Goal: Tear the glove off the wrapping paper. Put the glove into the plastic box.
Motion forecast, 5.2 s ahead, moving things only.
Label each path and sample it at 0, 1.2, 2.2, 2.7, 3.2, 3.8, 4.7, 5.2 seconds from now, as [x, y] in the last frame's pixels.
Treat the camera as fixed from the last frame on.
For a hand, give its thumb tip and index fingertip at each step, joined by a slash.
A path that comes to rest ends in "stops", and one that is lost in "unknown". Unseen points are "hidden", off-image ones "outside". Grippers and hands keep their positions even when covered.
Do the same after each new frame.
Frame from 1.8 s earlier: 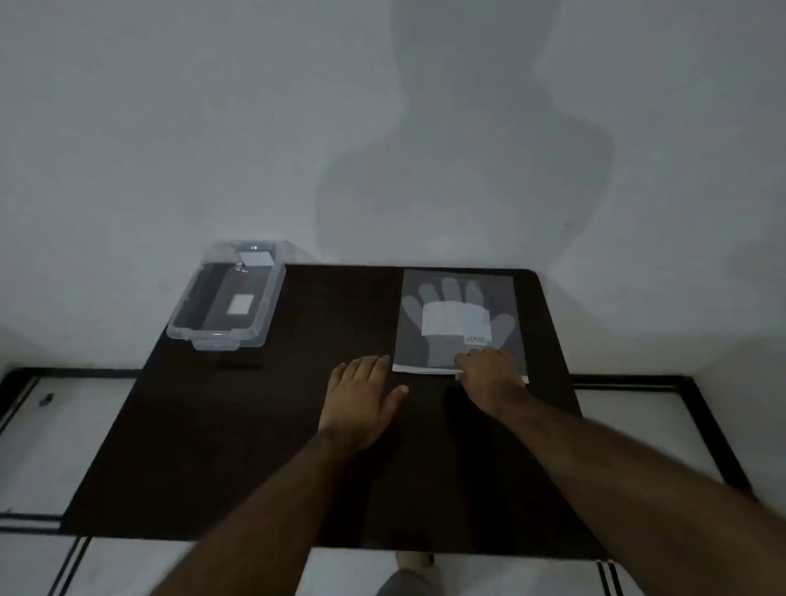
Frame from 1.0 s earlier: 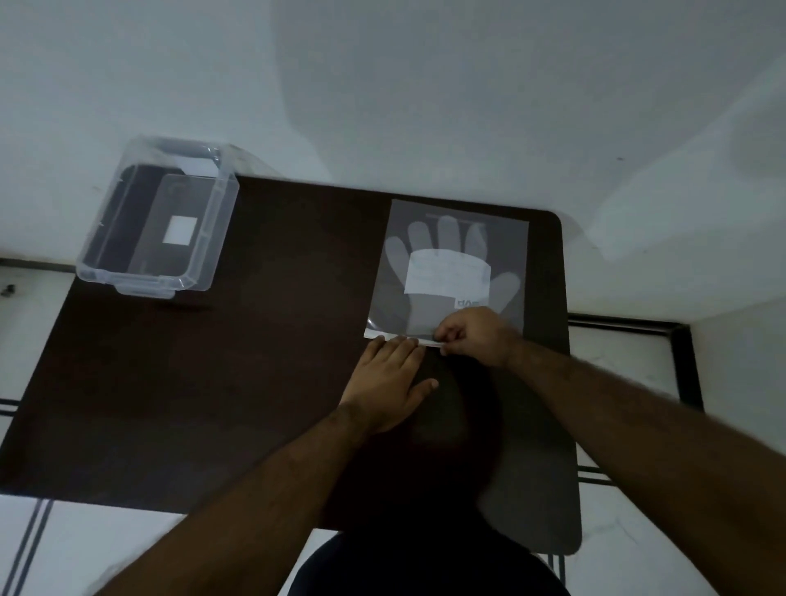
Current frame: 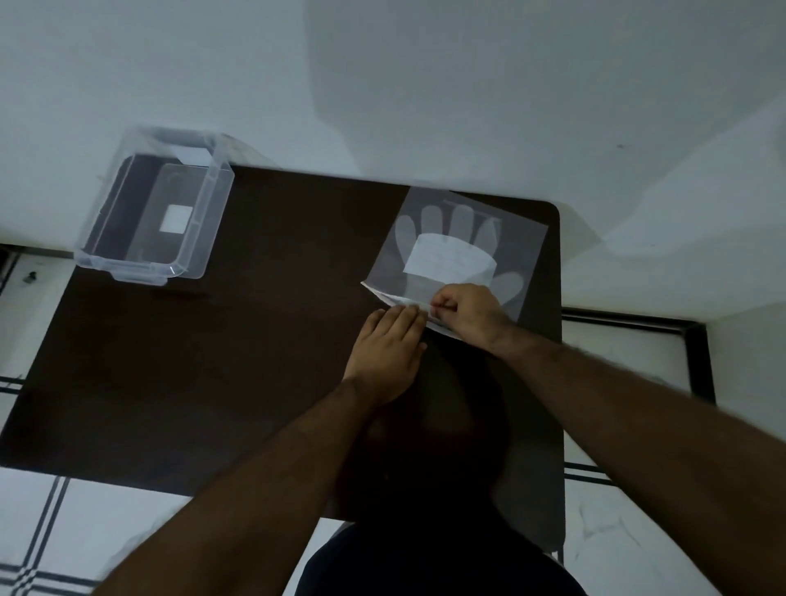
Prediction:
translucent plastic zip bag with white label: [454, 262] [450, 258] [447, 266] [447, 264] [450, 267] [443, 275] stops
clear disposable plastic glove: [450, 267] [444, 265] [429, 293] [430, 355] [409, 411] [402, 430] stops
clear disposable plastic glove: hidden hidden hidden [432, 360] [413, 425] [392, 458] [385, 474] [386, 472]
left hand: [423, 344]/[421, 311] [410, 312]/[411, 311] [400, 352]/[404, 343] [392, 430]/[392, 419] [381, 487]/[379, 479] [354, 512]/[359, 509] [316, 505]/[325, 480] [332, 493]/[339, 479]
right hand: [434, 310]/[432, 309] [435, 289]/[433, 291] [425, 287]/[430, 265] [429, 302]/[429, 269] [419, 334]/[421, 306] [375, 527]/[389, 499] [340, 509]/[357, 500] [361, 487]/[363, 486]

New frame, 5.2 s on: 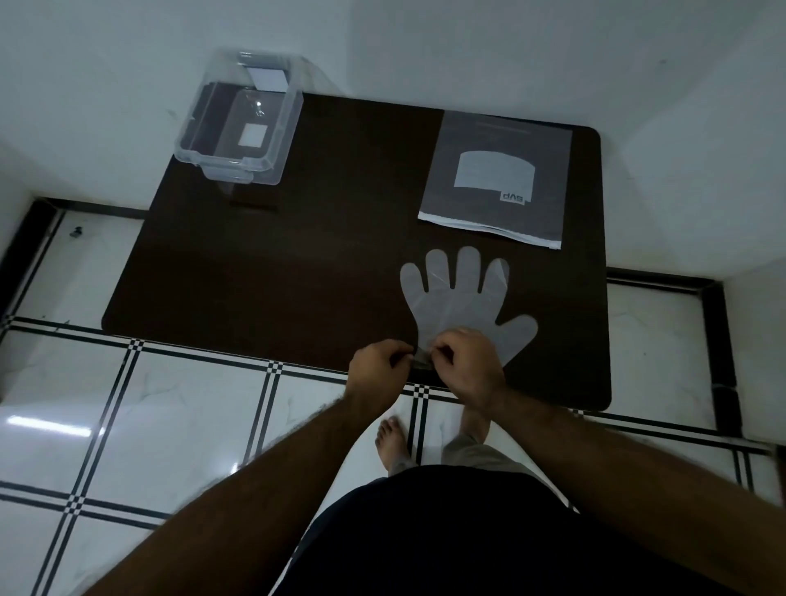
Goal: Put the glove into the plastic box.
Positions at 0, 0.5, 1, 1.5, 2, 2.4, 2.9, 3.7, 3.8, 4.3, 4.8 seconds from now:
clear disposable plastic glove: [463, 317] [464, 316] [465, 308] [488, 288] [543, 251] [585, 181] [565, 113] [412, 38] [399, 32] [264, 2] [180, 3]
clear disposable plastic glove: [463, 320] [461, 319] [450, 336] [458, 330] [462, 325] [455, 320] stops
left hand: [407, 355]/[410, 347] [429, 363]/[434, 359] [451, 355]/[452, 343] [457, 348]/[458, 335] [468, 341]/[459, 334] [533, 172]/[521, 104] [527, 89]/[533, 85] outside outside outside outside
right hand: [431, 350]/[433, 351] [440, 348]/[440, 345] [470, 316]/[470, 317] [512, 272]/[509, 273] [539, 194]/[537, 196] [553, 109]/[552, 106] [596, 23]/[585, 33] outside outside outside outside

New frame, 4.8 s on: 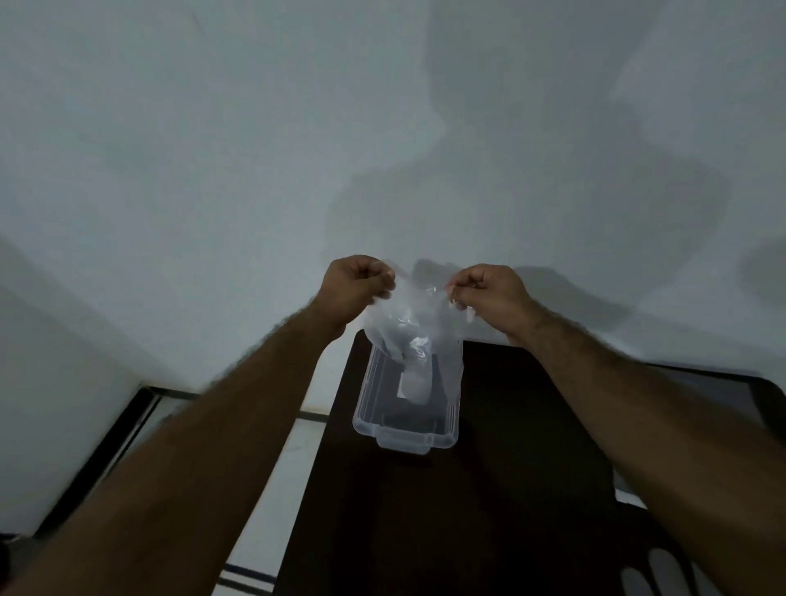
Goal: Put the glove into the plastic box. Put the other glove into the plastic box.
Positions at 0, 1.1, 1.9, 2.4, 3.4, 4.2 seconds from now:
clear disposable plastic glove: [415, 329] [413, 349] [410, 382] stops
clear disposable plastic glove: [669, 582] [669, 582] [669, 582] [669, 582] [669, 582] outside
left hand: [387, 283]/[385, 282] [383, 383]/[388, 379] [386, 414]/[380, 412] [385, 411]/[374, 408] [431, 437]/[412, 438] outside
right hand: [456, 298]/[453, 295] [438, 387]/[436, 387] [425, 420]/[425, 412] [434, 420]/[426, 401] [461, 440]/[464, 427] outside

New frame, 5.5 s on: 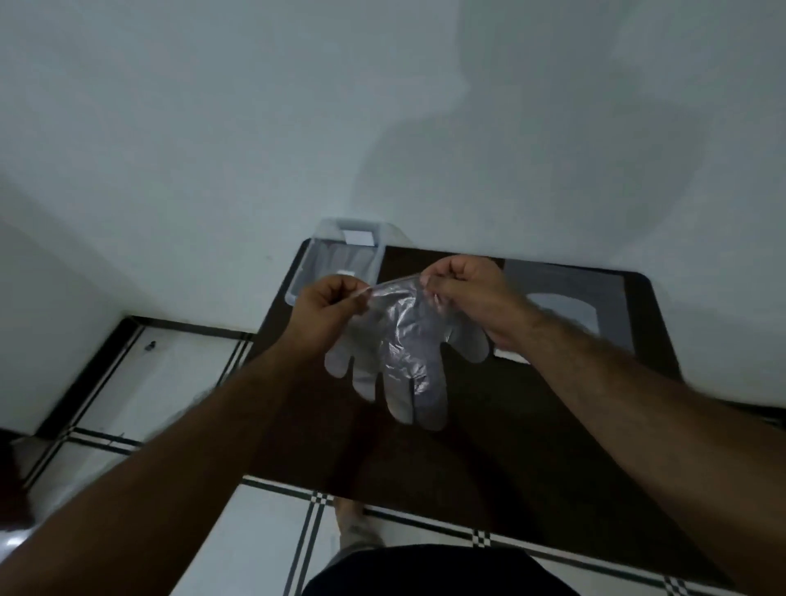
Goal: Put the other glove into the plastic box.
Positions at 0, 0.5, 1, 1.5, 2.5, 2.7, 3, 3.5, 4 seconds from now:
clear disposable plastic glove: [403, 344] [351, 278] [369, 210] [374, 240] [374, 301] [374, 303] stops
left hand: [362, 300]/[367, 300] [298, 209]/[300, 206] [304, 161]/[306, 163] [311, 239]/[317, 238] [316, 282]/[314, 284] [318, 294]/[311, 292] [331, 275]/[322, 279] [333, 270]/[340, 263] [333, 264]/[340, 251]
right hand: [429, 288]/[427, 284] [349, 207]/[346, 204] [352, 163]/[352, 161] [354, 256]/[354, 258] [339, 285]/[352, 288] [346, 295]/[351, 284] [344, 293]/[349, 280] [348, 295]/[348, 280] [352, 296]/[349, 281]

